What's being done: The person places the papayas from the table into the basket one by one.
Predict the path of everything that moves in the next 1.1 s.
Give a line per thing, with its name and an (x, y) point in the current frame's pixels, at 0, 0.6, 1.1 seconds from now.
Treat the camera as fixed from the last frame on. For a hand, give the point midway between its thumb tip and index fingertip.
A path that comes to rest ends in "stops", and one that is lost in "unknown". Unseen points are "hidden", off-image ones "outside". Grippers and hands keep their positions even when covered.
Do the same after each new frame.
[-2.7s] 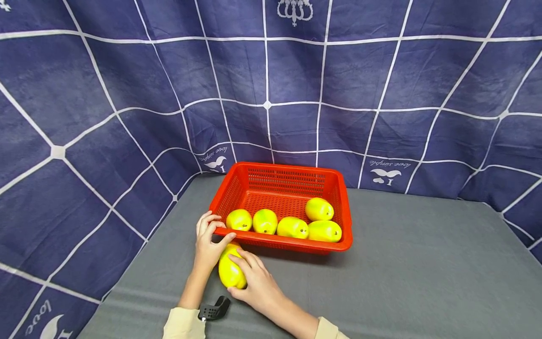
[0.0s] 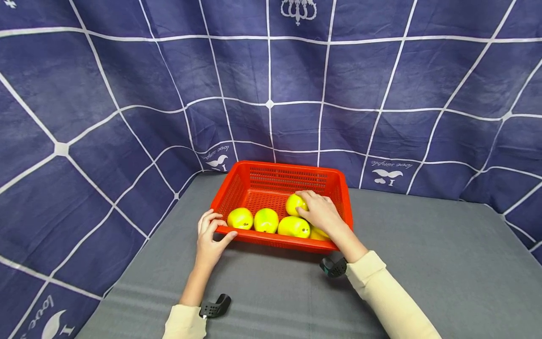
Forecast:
right hand: (293, 202) (298, 201) (343, 205)

